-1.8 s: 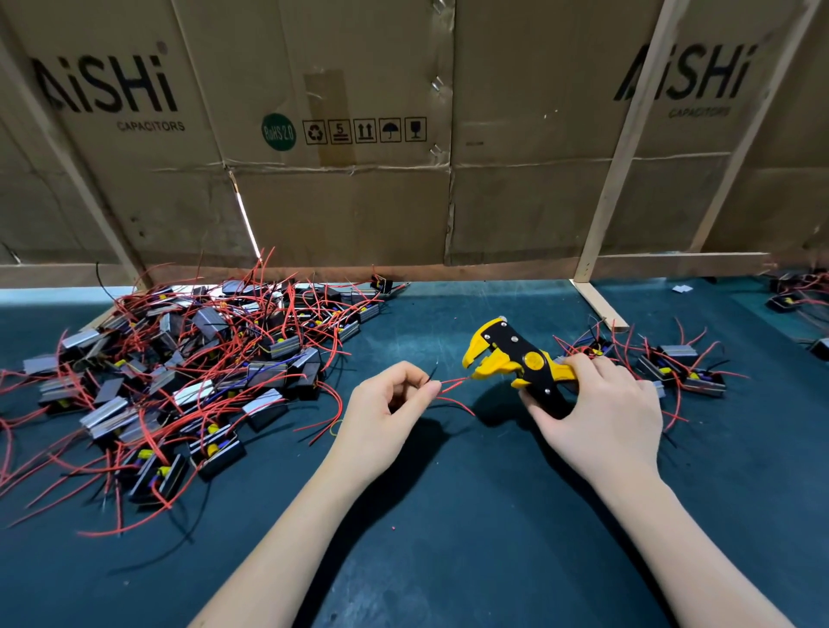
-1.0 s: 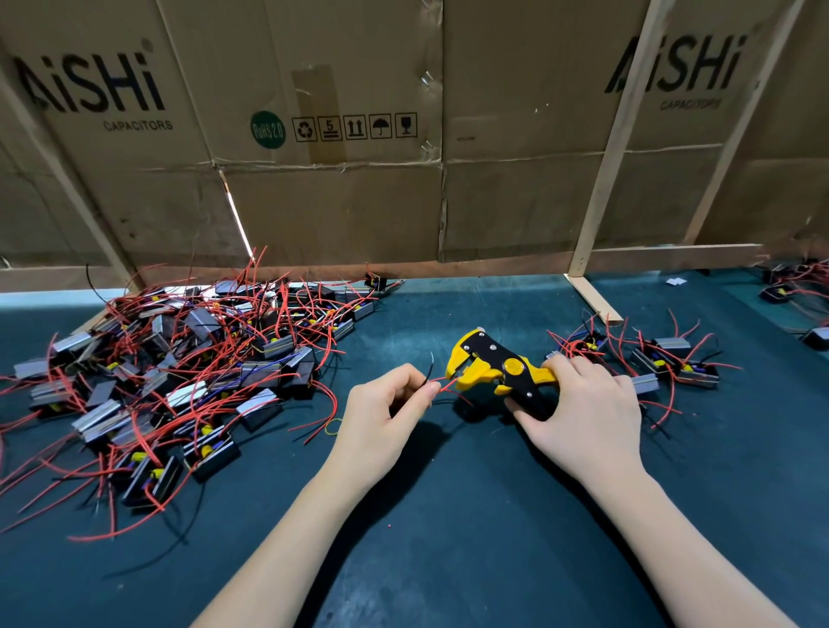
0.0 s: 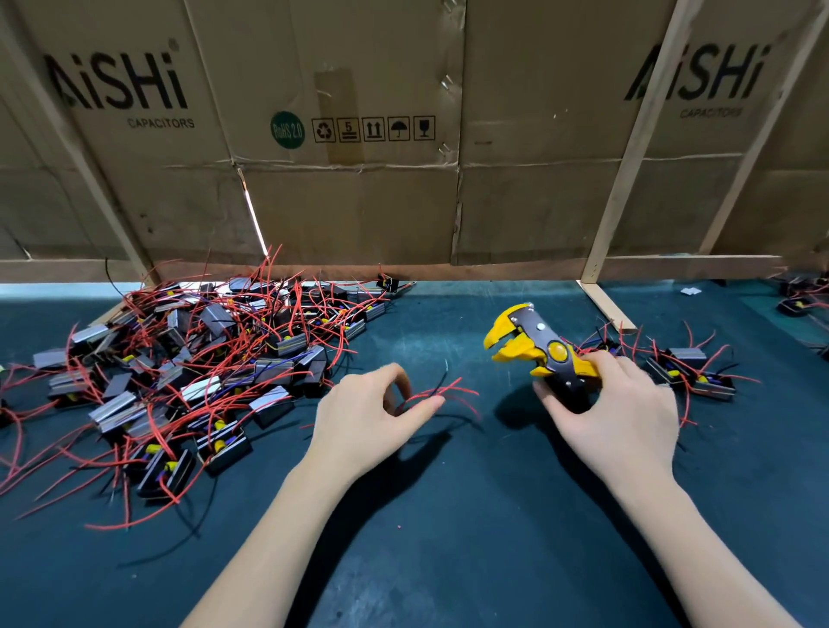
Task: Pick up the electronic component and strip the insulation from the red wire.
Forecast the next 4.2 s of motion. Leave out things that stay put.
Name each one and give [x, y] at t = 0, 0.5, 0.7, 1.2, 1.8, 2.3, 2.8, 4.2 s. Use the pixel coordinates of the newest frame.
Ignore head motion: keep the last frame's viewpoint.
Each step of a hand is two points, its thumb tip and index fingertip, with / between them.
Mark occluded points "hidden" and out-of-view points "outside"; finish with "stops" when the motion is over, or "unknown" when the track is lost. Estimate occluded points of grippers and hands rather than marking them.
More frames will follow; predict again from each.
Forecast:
yellow and black wire stripper: [556, 352] [590, 342] [572, 348] [606, 346] [576, 347] [564, 350] [542, 365] [513, 374]
black electronic component with red wires: [394, 405] [556, 398] hidden hidden hidden [590, 359] stops
black electronic component with red wires: [312, 375] hidden hidden hidden [431, 416] [413, 411] [406, 412] hidden
small yellow rubber band: [347, 425] [347, 425] [347, 425] [368, 433] [480, 420] stops
left hand: [437, 400]/[407, 400] [340, 361]/[342, 339] [322, 390]/[319, 357] [342, 391]/[316, 368] [426, 433]/[431, 400] [426, 409]/[437, 405] [430, 404]/[431, 414] [444, 402]/[449, 425]
right hand: [541, 382]/[582, 374] [551, 359]/[554, 367] [551, 363]/[524, 382] [565, 357]/[561, 372] [548, 373]/[531, 378] [541, 390]/[528, 382] [514, 393]/[545, 394] [520, 402]/[570, 405]

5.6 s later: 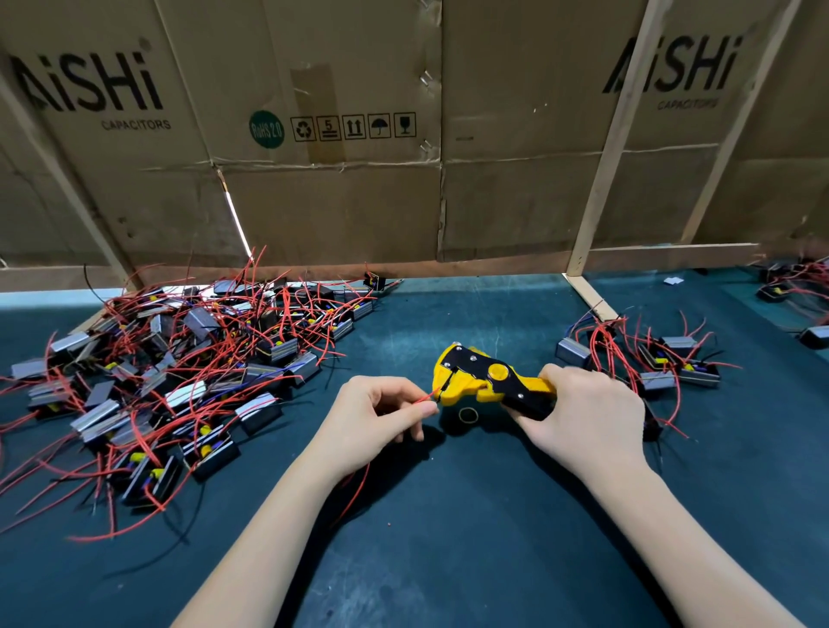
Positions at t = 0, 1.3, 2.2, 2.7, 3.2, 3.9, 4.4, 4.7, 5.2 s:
yellow and black wire stripper: [496, 375] [544, 341] [618, 329] [599, 327] [583, 330] [539, 347] [526, 353] [559, 336] [528, 359]
black electronic component with red wires: [258, 412] hidden [461, 426] [477, 433] [518, 470] [527, 472] [497, 472] [437, 441] [417, 452]
black electronic component with red wires: [302, 366] [302, 366] [302, 366] [302, 366] [426, 406] [320, 382] stops
left hand: [433, 404]/[434, 414] [263, 405]/[265, 381] [426, 390]/[430, 365] [450, 437]/[469, 427] [434, 412]/[444, 386] [466, 417]/[438, 444] [466, 416]/[475, 424] [429, 382]/[435, 380] [414, 375]/[424, 382]
right hand: [512, 413]/[553, 409] [524, 356]/[491, 396] [584, 327]/[555, 352] [558, 340]/[541, 360] [555, 342]/[522, 378] [526, 371]/[500, 409] [516, 361]/[483, 411] [523, 353]/[512, 383] [527, 384]/[567, 362]

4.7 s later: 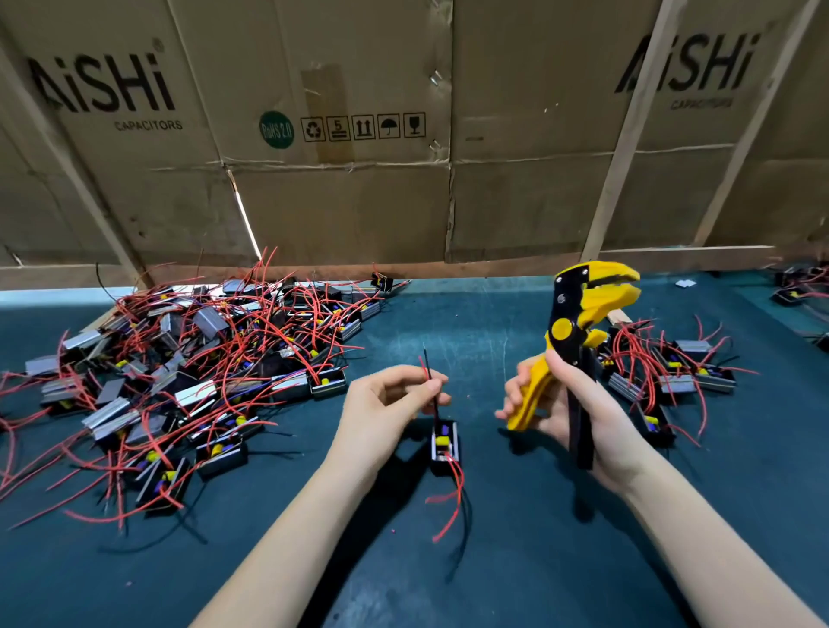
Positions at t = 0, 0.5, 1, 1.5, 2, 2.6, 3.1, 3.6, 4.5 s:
yellow and black wire stripper: [570, 339] [537, 361] [517, 370] [511, 373] [510, 376] [520, 369] [505, 376] [503, 376] [575, 338]
black electronic component with red wires: [444, 444] [424, 455] [406, 454] [406, 453] [405, 454] [405, 460] [402, 462] [399, 467] [549, 396]
left hand: [437, 384]/[443, 382] [422, 377]/[432, 383] [439, 393]/[447, 401] [435, 394]/[442, 405] [436, 393]/[444, 406] [443, 398]/[450, 417] [436, 398]/[442, 421] [439, 402]/[438, 425] [410, 394]/[418, 353]
right hand: [533, 356]/[521, 386] [536, 387]/[577, 365] [527, 410]/[564, 386] [519, 414]/[559, 397] [510, 409]/[554, 407] [522, 401]/[565, 383] [507, 406]/[550, 387] [509, 408]/[549, 393] [558, 363]/[599, 354]

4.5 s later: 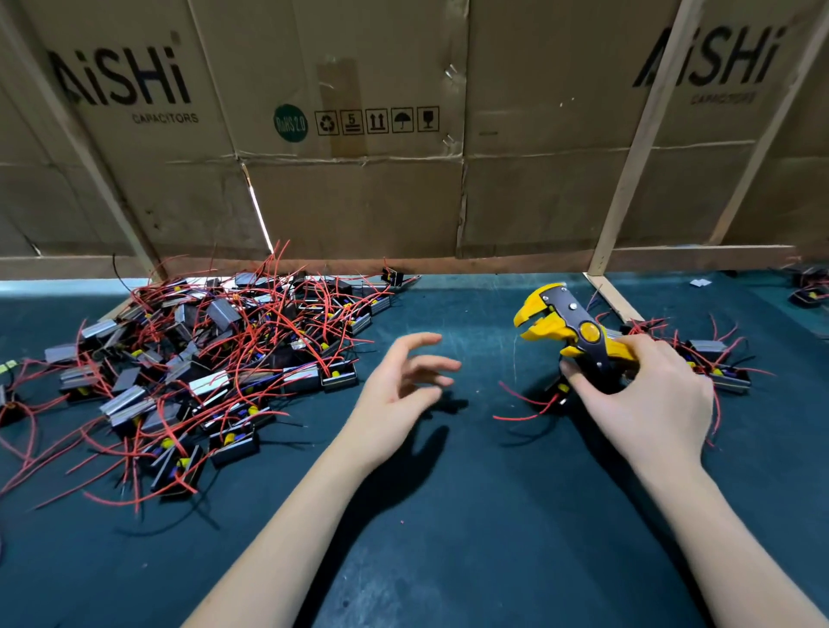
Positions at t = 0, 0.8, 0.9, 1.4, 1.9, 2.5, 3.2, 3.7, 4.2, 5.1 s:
yellow and black wire stripper: [587, 335] [590, 343] [618, 340] [586, 341] [522, 368] [529, 366] [538, 353] [534, 357] [532, 358] [513, 369]
black electronic component with red wires: [560, 394] [563, 379] [563, 377] [568, 370] [575, 361] [575, 361] hidden hidden hidden hidden
black electronic component with red wires: [338, 375] [410, 400] [414, 404] [422, 404] [416, 403] [424, 411] [419, 426] [418, 435] [422, 417] [434, 416]
left hand: [420, 388]/[429, 348] [431, 394]/[427, 396] [435, 397]/[430, 398] [426, 392]/[426, 392] [432, 399]/[429, 398] [441, 396]/[448, 401] [448, 439]/[454, 443] [438, 427]/[445, 430] [435, 405]/[435, 408] [440, 394]/[440, 400]
right hand: [569, 360]/[612, 352] [572, 340]/[549, 380] [583, 337]/[568, 372] [550, 371]/[546, 366] [503, 411]/[503, 393] [513, 398]/[538, 399] [522, 386]/[557, 371] [522, 392]/[560, 373] [523, 393]/[560, 373] [521, 387]/[569, 381]

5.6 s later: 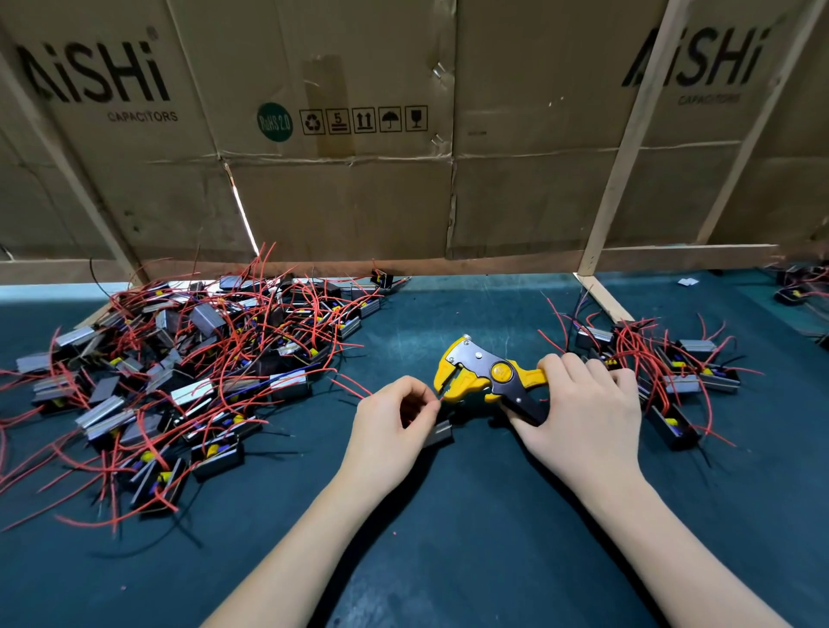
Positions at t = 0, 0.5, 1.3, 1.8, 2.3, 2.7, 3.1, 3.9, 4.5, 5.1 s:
yellow and black wire stripper: [500, 374] [499, 377] [514, 373] [498, 378] [511, 367] [549, 349] [524, 359] [578, 340] [563, 344] [540, 355]
black electronic component with red wires: [429, 426] [425, 427] [419, 420] [420, 423] [419, 423] [463, 422] [455, 442] hidden hidden hidden
black electronic component with red wires: [289, 385] [289, 385] [289, 385] [289, 385] [289, 385] [289, 385] [295, 382] [306, 376] [434, 428] [409, 409]
left hand: [432, 403]/[433, 411] [432, 404]/[433, 412] [427, 403]/[430, 411] [431, 404]/[431, 412] [430, 405]/[431, 412] [458, 399]/[441, 317] [305, 350]/[306, 353] [307, 379]/[309, 364] [448, 439]/[451, 407] [436, 398]/[432, 403]
right hand: [506, 391]/[553, 388] [504, 398]/[550, 396] [515, 402]/[561, 384] [504, 403]/[547, 396] [516, 394]/[558, 379] [539, 377]/[583, 363] [503, 383]/[488, 408] [537, 348]/[529, 366] [527, 359]/[519, 378] [507, 382]/[537, 387]

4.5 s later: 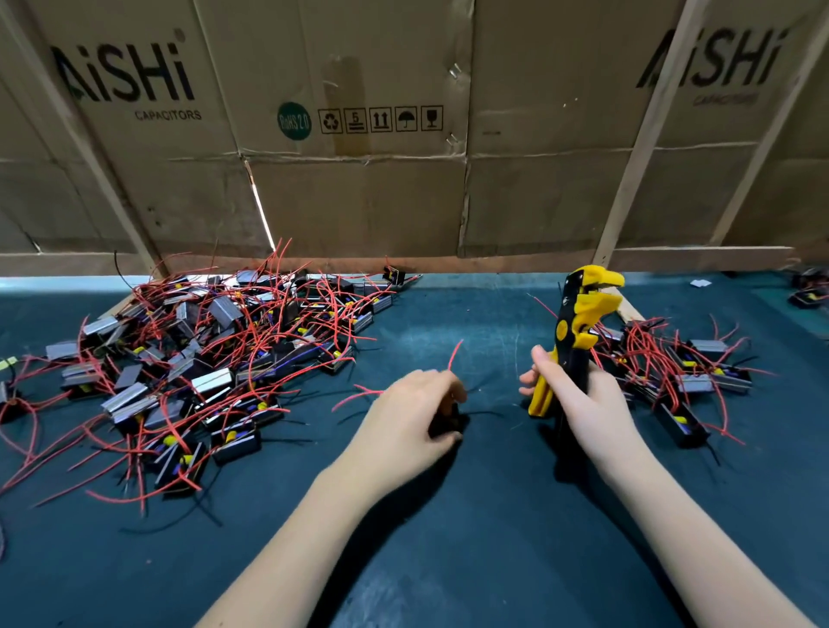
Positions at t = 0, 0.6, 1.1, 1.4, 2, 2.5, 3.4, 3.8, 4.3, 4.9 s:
yellow and black wire stripper: [573, 339] [550, 350] [550, 354] [533, 360] [530, 361] [557, 349] [531, 355] [530, 360] [569, 340] [601, 320]
black electronic component with red wires: [444, 420] [420, 400] [420, 400] [420, 400] [421, 401] [422, 407] [427, 404] [427, 405] [418, 411] [568, 377]
left hand: [457, 430]/[461, 400] [446, 391]/[442, 396] [445, 394]/[438, 408] [444, 393]/[437, 409] [445, 395]/[437, 411] [438, 384]/[432, 375] [454, 386]/[443, 404] [454, 387]/[446, 406] [448, 416]/[420, 389] [333, 362]/[338, 340]
right hand: [537, 354]/[528, 372] [517, 376]/[546, 381] [569, 386]/[599, 359] [553, 391]/[584, 367] [542, 396]/[574, 386] [550, 378]/[595, 367] [527, 384]/[564, 369] [530, 389]/[565, 392] [554, 364]/[595, 357] [574, 340]/[607, 332]

